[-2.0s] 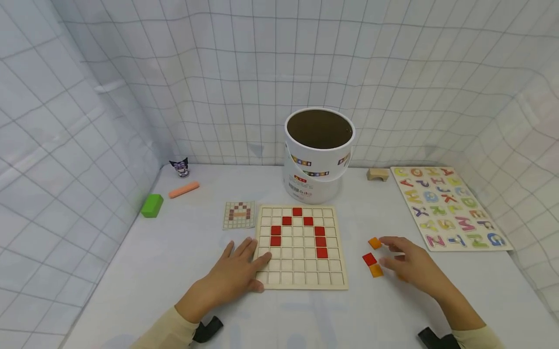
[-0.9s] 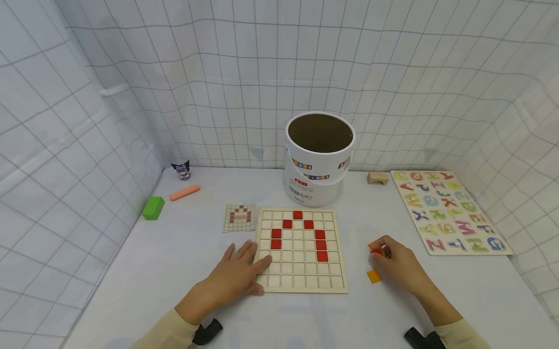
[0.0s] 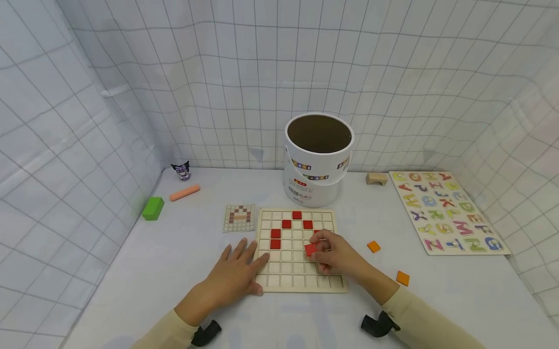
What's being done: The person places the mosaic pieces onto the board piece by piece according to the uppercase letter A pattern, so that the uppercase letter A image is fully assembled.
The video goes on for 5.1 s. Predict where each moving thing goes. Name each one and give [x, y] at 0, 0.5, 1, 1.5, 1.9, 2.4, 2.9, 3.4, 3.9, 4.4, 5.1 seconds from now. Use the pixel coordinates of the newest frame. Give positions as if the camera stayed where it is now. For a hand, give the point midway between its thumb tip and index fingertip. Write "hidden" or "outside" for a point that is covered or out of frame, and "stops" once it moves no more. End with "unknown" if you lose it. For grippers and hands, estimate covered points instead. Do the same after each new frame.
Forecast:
red square mosaic tile: [310, 250] [280, 255] [274, 256] stops
orange square mosaic tile: [373, 246] [373, 246] [373, 246] [373, 246] [373, 246] [373, 246] [373, 246] [374, 242] [328, 232] [308, 243] [309, 245]
right hand: [301, 250] [272, 256] [269, 263] [339, 240] [373, 240] [370, 241] [366, 245] [362, 239] [318, 232] [299, 246] [372, 256]

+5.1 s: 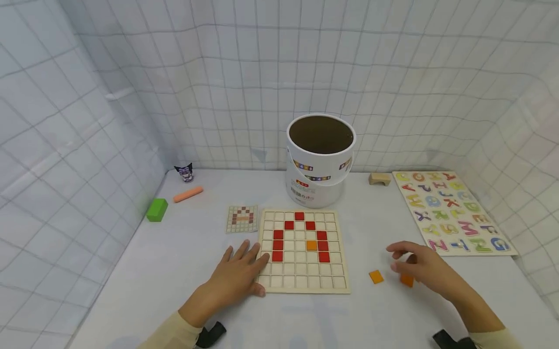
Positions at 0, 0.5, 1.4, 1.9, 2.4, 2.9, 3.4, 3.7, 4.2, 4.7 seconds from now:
orange square mosaic tile: [407, 279] [407, 279] [412, 266] [365, 231] [303, 245] stops
right hand: [375, 257] [397, 279] [396, 263] [353, 231] [296, 244] [293, 245] [341, 250] [368, 259] [363, 271] [362, 273]

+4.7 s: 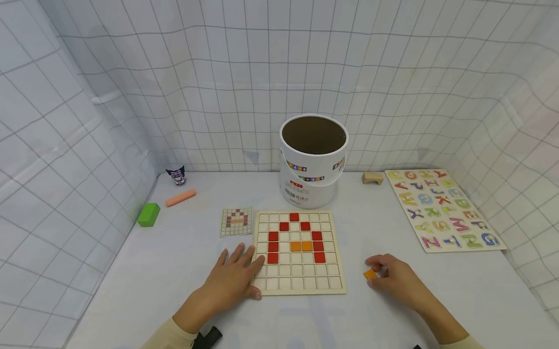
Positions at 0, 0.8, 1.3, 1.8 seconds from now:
orange square mosaic tile: [369, 274] [363, 254] [307, 240] [285, 245]
right hand: [357, 272] [350, 254] [299, 239] [278, 246]

